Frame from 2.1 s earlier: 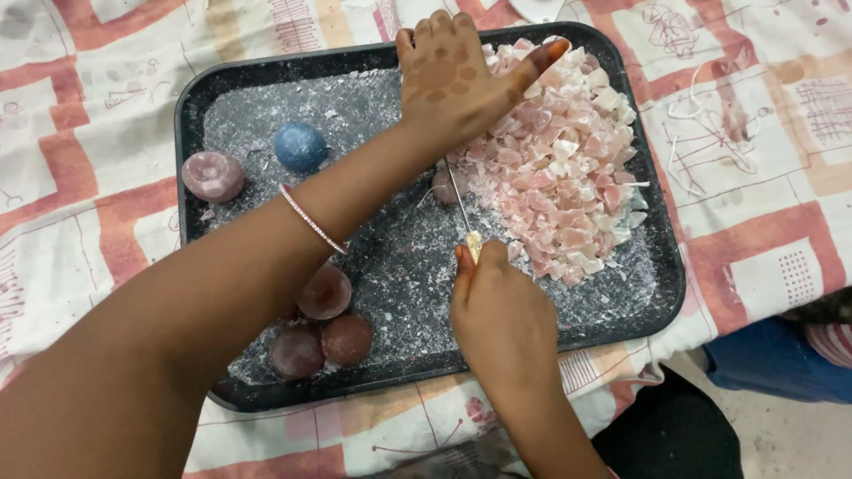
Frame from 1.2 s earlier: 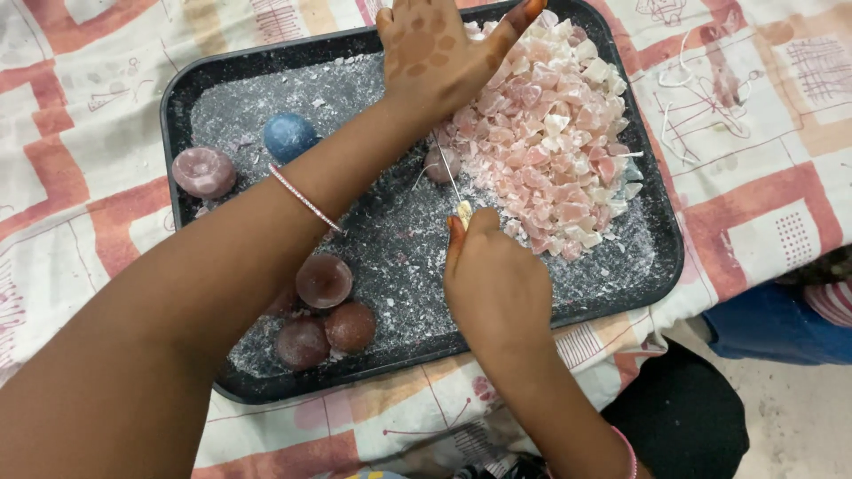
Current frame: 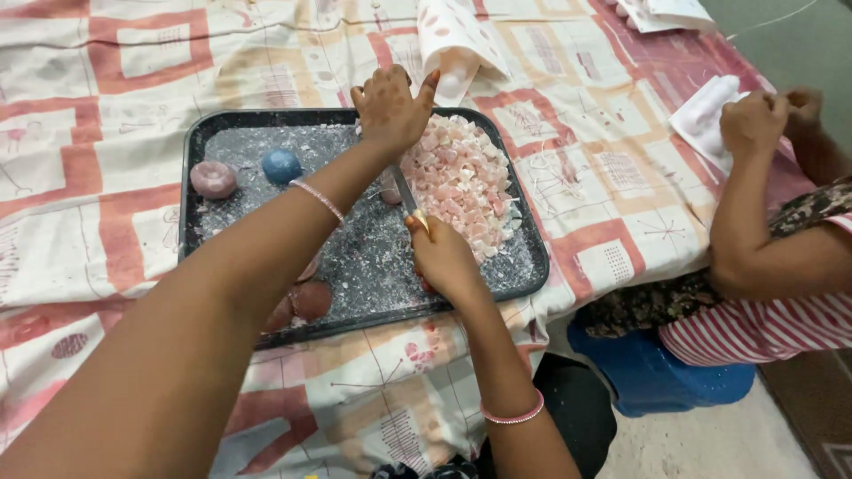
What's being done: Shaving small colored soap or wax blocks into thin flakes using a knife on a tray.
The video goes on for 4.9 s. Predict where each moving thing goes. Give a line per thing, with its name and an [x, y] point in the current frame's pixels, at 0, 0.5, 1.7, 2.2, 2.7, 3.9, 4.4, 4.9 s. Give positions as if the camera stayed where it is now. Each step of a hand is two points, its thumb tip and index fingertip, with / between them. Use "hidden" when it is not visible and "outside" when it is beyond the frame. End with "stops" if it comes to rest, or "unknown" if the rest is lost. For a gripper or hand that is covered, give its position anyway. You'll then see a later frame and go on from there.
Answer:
knife with cream handle: [403, 190] [427, 175] [432, 173] [427, 173] stops
pale pink wax block: [391, 194] [391, 194] [412, 172] [409, 169] [405, 163] [402, 164] [401, 163] [392, 152]
left hand: [438, 77]/[402, 80] [402, 195]/[387, 154] [411, 182]/[410, 155] [406, 184]/[408, 151] [409, 179]/[405, 148] [406, 176]/[401, 149] [411, 176]/[405, 148] [400, 158]/[398, 138]
right hand: [407, 215]/[414, 244] [432, 201]/[427, 227] [433, 197]/[431, 219] [431, 199]/[428, 223] [429, 198]/[427, 220] [424, 202]/[432, 224] [424, 198]/[426, 212] [422, 201]/[426, 218]

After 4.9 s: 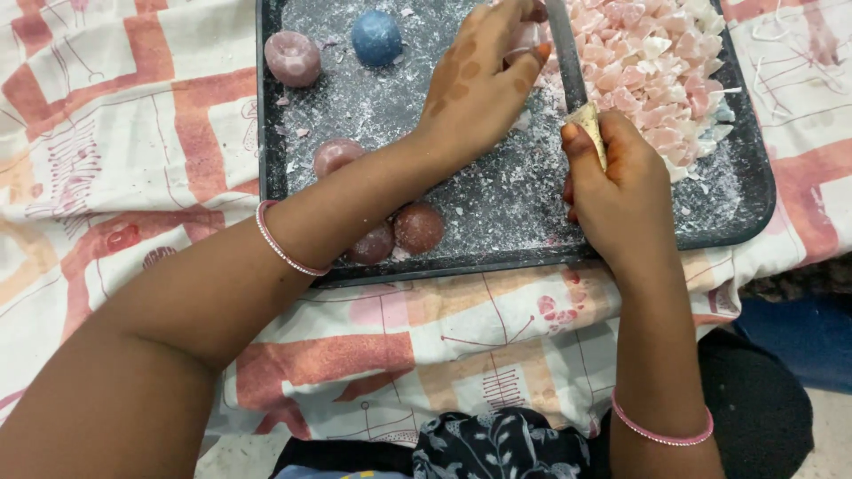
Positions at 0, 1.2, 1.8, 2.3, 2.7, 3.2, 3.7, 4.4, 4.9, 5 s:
knife with cream handle: [572, 80] [611, 48] [614, 49] [601, 56] [609, 61] [557, 69] [536, 85] [539, 78] [530, 79] [529, 79]
pale pink wax block: [524, 40] [573, 69] [574, 83] [566, 96] [575, 105] [533, 111] [514, 110] [514, 111] [508, 113] [506, 111]
left hand: [535, 50]/[535, 13] [557, 53]/[589, 31] [572, 118]/[590, 50] [574, 132]/[603, 56] [570, 147]/[617, 35] [581, 45]/[601, 24] outside/[568, 6] outside/[523, 53] outside/[498, 62] outside/[510, 47]
right hand: [567, 125]/[567, 151] [551, 100]/[618, 79] [555, 107]/[611, 104] [566, 118]/[609, 122] [561, 109]/[617, 123] [504, 138]/[567, 130] [484, 142]/[558, 135] [494, 139]/[564, 125] [488, 132]/[553, 114] [485, 128]/[550, 115]

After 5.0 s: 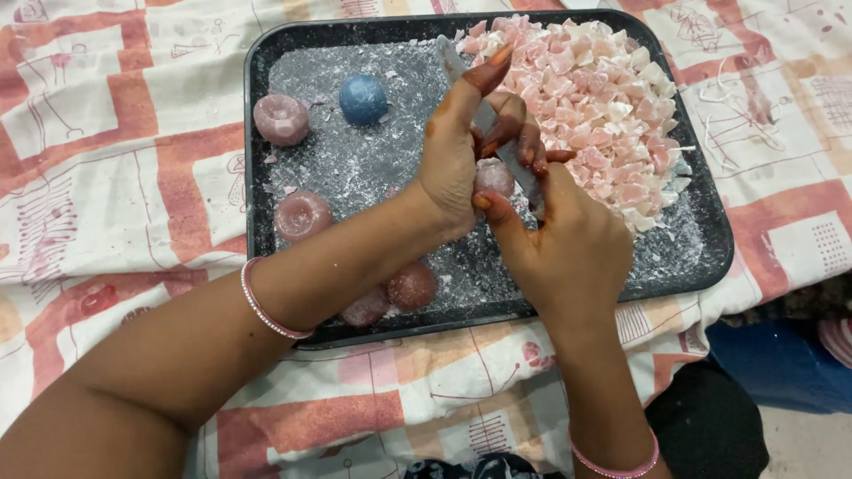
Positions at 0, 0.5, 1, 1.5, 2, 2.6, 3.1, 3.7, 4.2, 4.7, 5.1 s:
knife with cream handle: [511, 153] [507, 142] [503, 139] [501, 138] [500, 143] [492, 142] [503, 123] [540, 131] [527, 132] [569, 144] [604, 150]
pale pink wax block: [493, 180] [495, 178] [495, 181] [495, 177] [496, 181] [496, 180] [505, 169] [530, 178] [532, 154] [535, 126] [558, 139]
left hand: [480, 61]/[493, 127] [479, 32]/[518, 90] [461, 37]/[483, 138] [461, 62]/[489, 136] [471, 57]/[501, 81] [467, 60]/[485, 139] [497, 63]/[512, 134] [560, 152]/[589, 108] [551, 117]/[595, 113] [541, 137]/[572, 106] [545, 159]/[585, 106]
right hand: [475, 197]/[530, 181] [476, 193]/[523, 186] [480, 191]/[518, 187] [486, 185]/[516, 188] [486, 183]/[513, 186] [492, 183]/[511, 178] [504, 182]/[503, 172] [505, 187]/[548, 175] [518, 172]/[549, 173] [543, 166]/[562, 171] [578, 161]/[573, 145]

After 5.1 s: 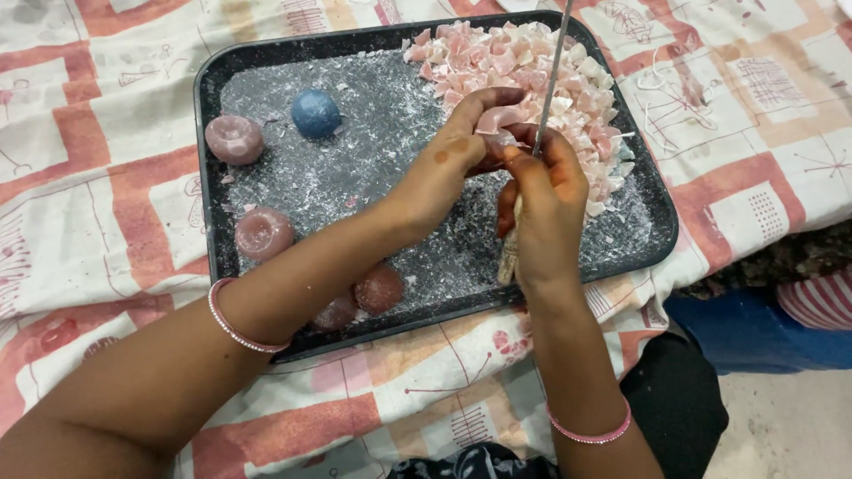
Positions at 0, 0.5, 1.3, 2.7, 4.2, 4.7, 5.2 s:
knife with cream handle: [541, 136] [568, 143] [548, 138] [556, 134] [512, 132] [520, 114] [510, 125]
pale pink wax block: [498, 129] [517, 130] [507, 131] [523, 138] [491, 154] [501, 143] [489, 149]
left hand: [488, 148]/[521, 96] [493, 117]/[512, 102] [500, 124]/[511, 105] [505, 127]/[513, 116] [464, 117]/[492, 117] [495, 164]/[504, 126] [488, 165]/[492, 133]
right hand: [518, 148]/[513, 134] [536, 142]/[539, 134] [503, 151]/[516, 134] [505, 149]/[531, 119] [460, 173]/[529, 178] [481, 166]/[530, 165] [476, 170]/[526, 171]

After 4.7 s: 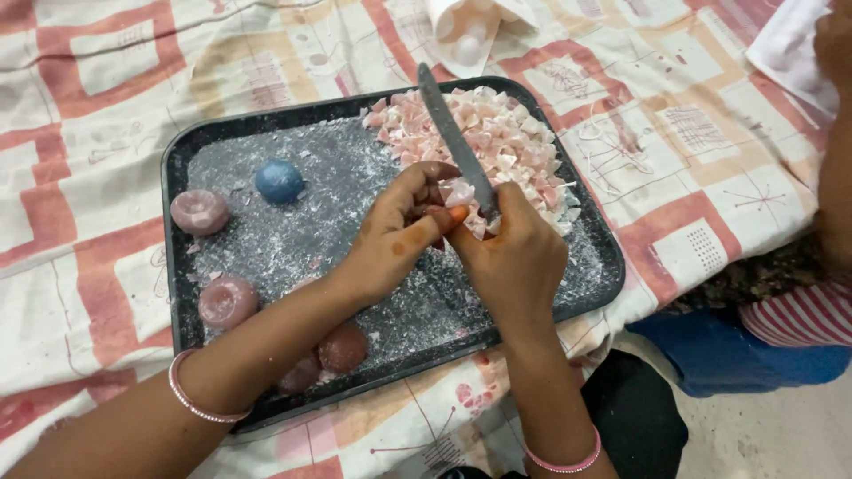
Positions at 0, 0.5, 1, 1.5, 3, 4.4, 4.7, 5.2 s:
knife with cream handle: [471, 168] [463, 178] [461, 178] [451, 183] [447, 187] [453, 178] [466, 174] [458, 180]
pale pink wax block: [457, 194] [446, 201] [440, 201] [449, 214] [455, 215] [460, 215] [457, 201] [450, 207]
left hand: [452, 214]/[459, 179] [445, 215]/[448, 186] [448, 202]/[455, 191] [436, 187]/[452, 197] [442, 195]/[465, 198] [460, 200]/[475, 207] [463, 202]/[465, 185] [462, 209]/[465, 202]
right hand: [440, 216]/[485, 213] [435, 220]/[482, 219] [428, 223]/[481, 227] [417, 233]/[468, 231] [424, 232]/[467, 231] [436, 227]/[475, 229] [444, 218]/[482, 227] [438, 229]/[474, 228]

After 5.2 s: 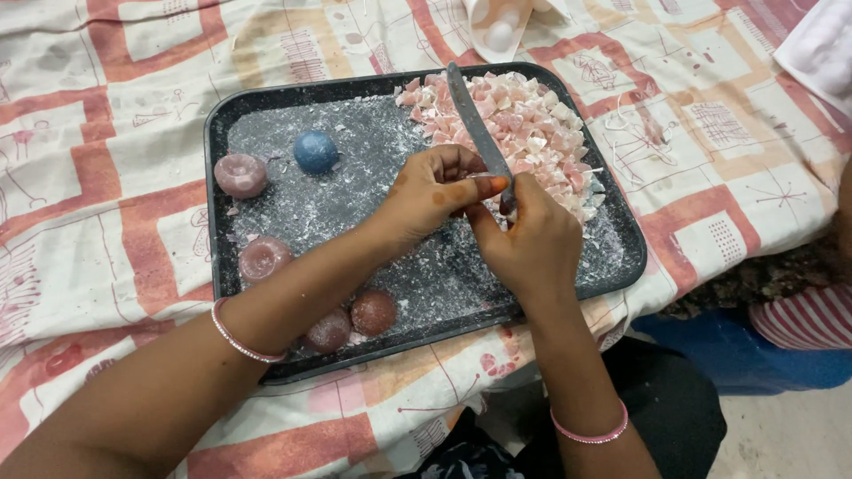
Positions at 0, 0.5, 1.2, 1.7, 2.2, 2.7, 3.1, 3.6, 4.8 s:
knife with cream handle: [491, 156] [482, 158] [492, 147] [473, 140] [509, 130] [489, 120] [490, 131] [481, 151] [475, 131]
pale pink wax block: [482, 182] [477, 182] [484, 177] [474, 166] [473, 160] [473, 153] [485, 168] [482, 183] [479, 171]
left hand: [494, 184]/[496, 179] [495, 193]/[496, 173] [487, 186]/[501, 159] [483, 158]/[481, 163] [472, 158]/[473, 109] [481, 164]/[478, 136] [465, 155]/[483, 153] [465, 157]/[480, 173] [461, 146]/[481, 144]
right hand: [469, 203]/[504, 204] [468, 207]/[502, 200] [480, 194]/[512, 195] [467, 188]/[492, 184] [505, 164]/[525, 163] [512, 149]/[513, 128] [469, 176]/[509, 157] [456, 196]/[514, 192] [459, 175]/[502, 181]

